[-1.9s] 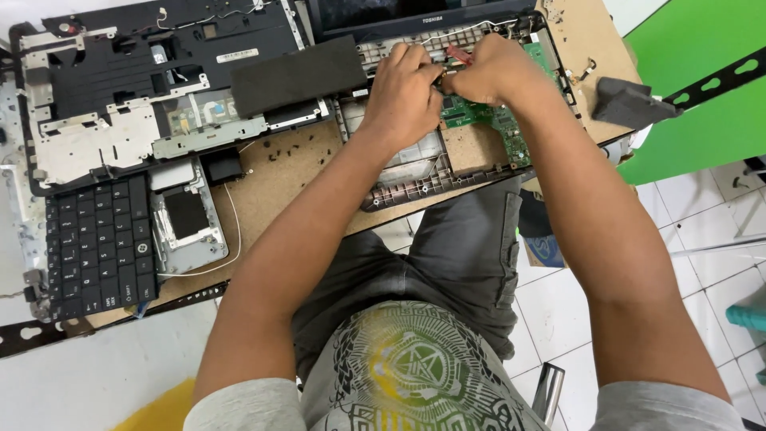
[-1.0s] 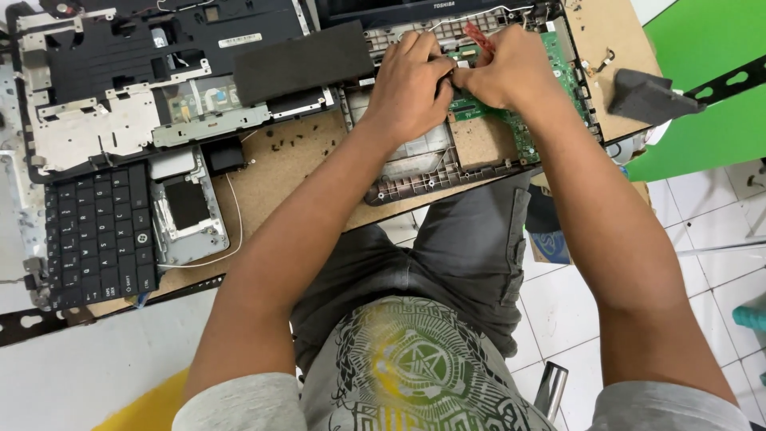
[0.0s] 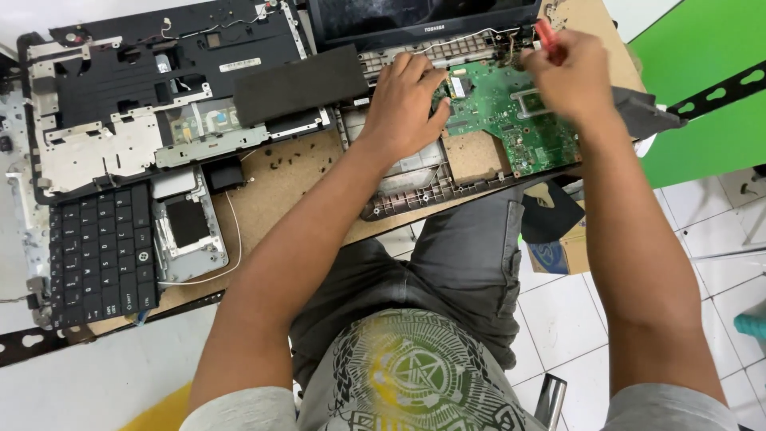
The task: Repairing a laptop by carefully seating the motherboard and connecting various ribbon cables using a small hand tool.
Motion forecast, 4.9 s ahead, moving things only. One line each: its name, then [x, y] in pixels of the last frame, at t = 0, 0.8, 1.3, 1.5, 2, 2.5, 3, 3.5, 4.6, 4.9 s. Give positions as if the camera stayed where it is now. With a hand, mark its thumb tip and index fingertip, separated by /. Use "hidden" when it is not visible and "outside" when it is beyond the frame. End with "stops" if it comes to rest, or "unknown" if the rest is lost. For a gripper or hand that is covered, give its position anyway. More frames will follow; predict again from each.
red-handled screwdriver: [547, 38] [589, 61] [588, 53] [590, 41] [573, 37] [568, 39] [578, 85] [580, 101] stops
green laptop motherboard: [503, 108] [527, 105] [524, 105] [521, 102] [514, 103] [512, 104] [516, 100] stops
left hand: [446, 100]/[444, 73] [450, 101]/[447, 78] [450, 101]/[447, 77] [450, 101]/[448, 78] [451, 99]/[450, 76] [451, 100]/[449, 79] [454, 104]/[445, 74] [444, 117]/[434, 80] [446, 137]/[421, 99] [445, 138]/[421, 100]
right hand: [530, 55]/[539, 69] [564, 87]/[588, 87] [571, 88]/[588, 79] [555, 64]/[580, 66] [551, 57]/[578, 63] [562, 69]/[573, 69] [540, 116]/[578, 113] [530, 143]/[580, 131] stops

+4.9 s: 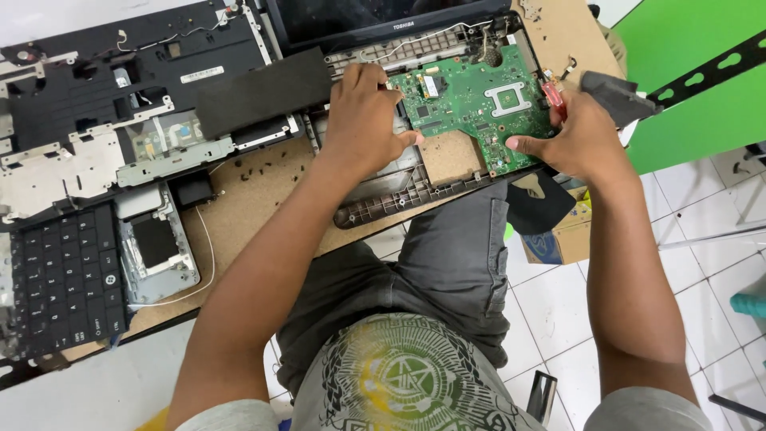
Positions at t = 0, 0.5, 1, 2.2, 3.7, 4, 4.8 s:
red-handled screwdriver: [553, 95] [552, 94] [500, 43] [468, 43] [522, 26] [536, 21] [541, 24]
left hand: [420, 139]/[394, 100] [431, 140]/[399, 102] [431, 149]/[394, 130] [416, 154]/[398, 103] [450, 147]/[419, 100] [443, 122]/[425, 106] [430, 98]/[420, 75]
right hand: [508, 141]/[558, 126] [512, 127]/[562, 128] [460, 76]/[505, 75] [419, 94]/[470, 71] [473, 58]/[517, 56] [489, 53]/[529, 47] [497, 54]/[537, 51]

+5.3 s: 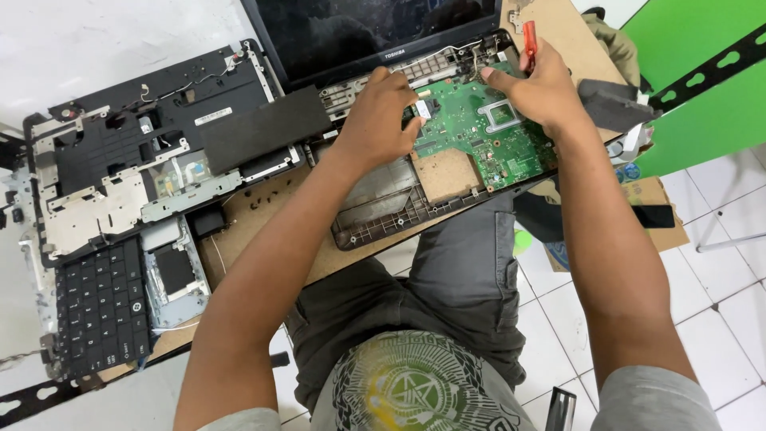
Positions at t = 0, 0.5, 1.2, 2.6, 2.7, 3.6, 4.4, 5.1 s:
red-handled screwdriver: [529, 41] [530, 42] [522, 47] [520, 52] stops
left hand: [425, 122]/[415, 102] [424, 123]/[412, 109] [419, 124]/[406, 109] [418, 130]/[417, 100] [421, 131]/[420, 105] [420, 123]/[409, 126] [419, 124]/[413, 106] [419, 124]/[415, 111]
right hand: [487, 70]/[528, 68] [486, 72]/[527, 70] [484, 77]/[521, 75] stops

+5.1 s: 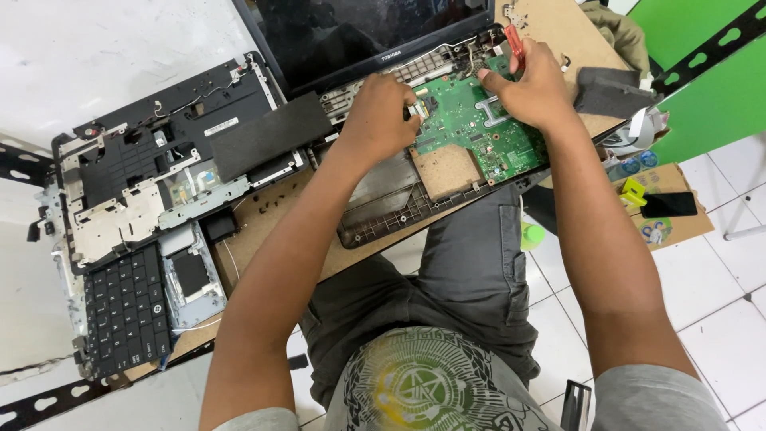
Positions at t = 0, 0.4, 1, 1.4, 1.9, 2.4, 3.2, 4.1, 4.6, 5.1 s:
red-handled screwdriver: [515, 43] [512, 43] [513, 42] [513, 43] [512, 44] [515, 44] [465, 55] [499, 26] [545, 35] [531, 44]
small wireless card with white label: [419, 109] [401, 92] [399, 127] [398, 120] [397, 107] [404, 109] [403, 101] [453, 68] [507, 40] [493, 48]
left hand: [419, 120]/[414, 107] [401, 106]/[409, 94] [389, 146]/[412, 118] [392, 129]/[407, 115] [399, 104]/[401, 106] [405, 110]/[410, 107] [404, 101]/[409, 91] [455, 65]/[453, 68] [447, 104]/[450, 110] [441, 98]/[446, 105]
right hand: [484, 71]/[516, 71] [482, 71]/[514, 71] [482, 70]/[517, 71] [483, 72]/[517, 71] [483, 71]/[515, 73] [486, 69]/[517, 71] [443, 84]/[454, 84] [457, 69]/[493, 64] [505, 36]/[536, 49] [484, 55]/[524, 54]

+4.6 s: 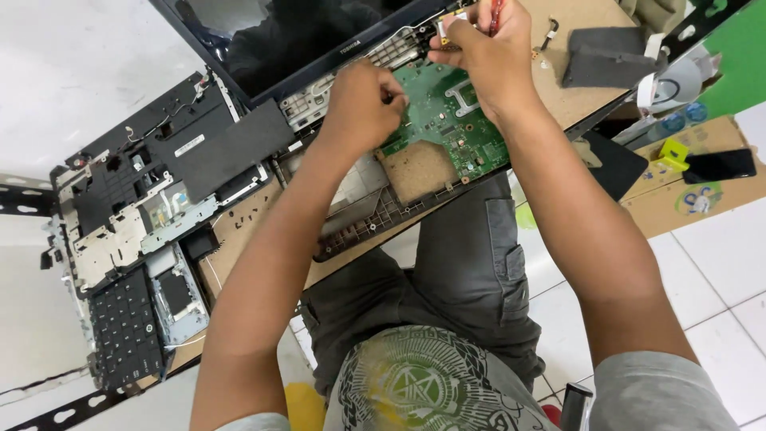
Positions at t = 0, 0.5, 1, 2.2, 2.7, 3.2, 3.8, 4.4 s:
red-handled screwdriver: [496, 14] [483, 26] [454, 31] [434, 17] [406, 26] [407, 27] [411, 27] [414, 27]
small wireless card with white label: [452, 26] [439, 37] [426, 69] [411, 82] [397, 99] [397, 99] [400, 98] [400, 93]
left hand: [406, 101]/[409, 108] [392, 99]/[398, 106] [391, 105]/[394, 96] [384, 114]/[386, 109] [380, 116]/[382, 113] stops
right hand: [451, 21]/[487, 33] [431, 45]/[475, 39] [419, 74]/[458, 58] [427, 66]/[443, 40] [415, 86]/[418, 59] [423, 86]/[416, 61] [422, 86]/[421, 59] [417, 79]/[421, 58]

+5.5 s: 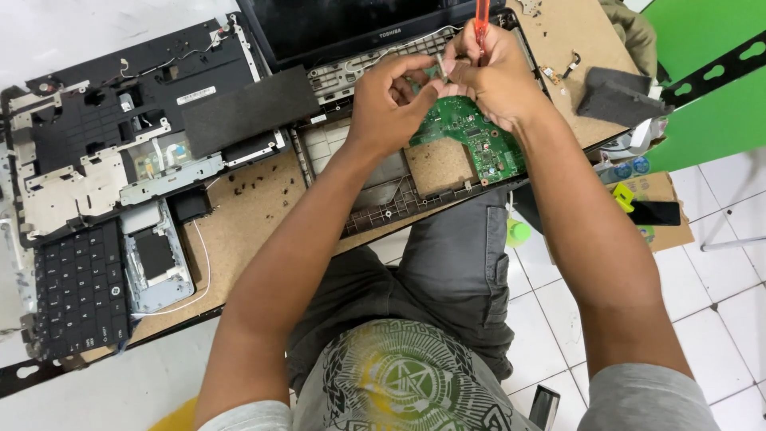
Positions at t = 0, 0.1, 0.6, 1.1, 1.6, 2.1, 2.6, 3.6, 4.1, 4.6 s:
red-handled screwdriver: [481, 22] [479, 23] [474, 33] [488, 21] [511, 16] [484, 26] [468, 35] stops
small wireless card with white label: [440, 66] [433, 69] [448, 75] [440, 75] [458, 60] [445, 75] [436, 89] stops
left hand: [439, 85]/[435, 60] [442, 88]/[437, 58] [426, 85]/[440, 74] [431, 95]/[428, 70] [444, 101]/[446, 83] [426, 90]/[433, 86] [419, 95]/[427, 81] [411, 96]/[425, 87] stops
right hand: [445, 74]/[474, 59] [444, 80]/[475, 64] [435, 82]/[471, 71] [459, 80]/[491, 68] [466, 65]/[501, 58] [455, 78]/[487, 62] [452, 87]/[474, 71] [453, 90]/[474, 71] [456, 83]/[471, 63] [448, 85]/[471, 68]

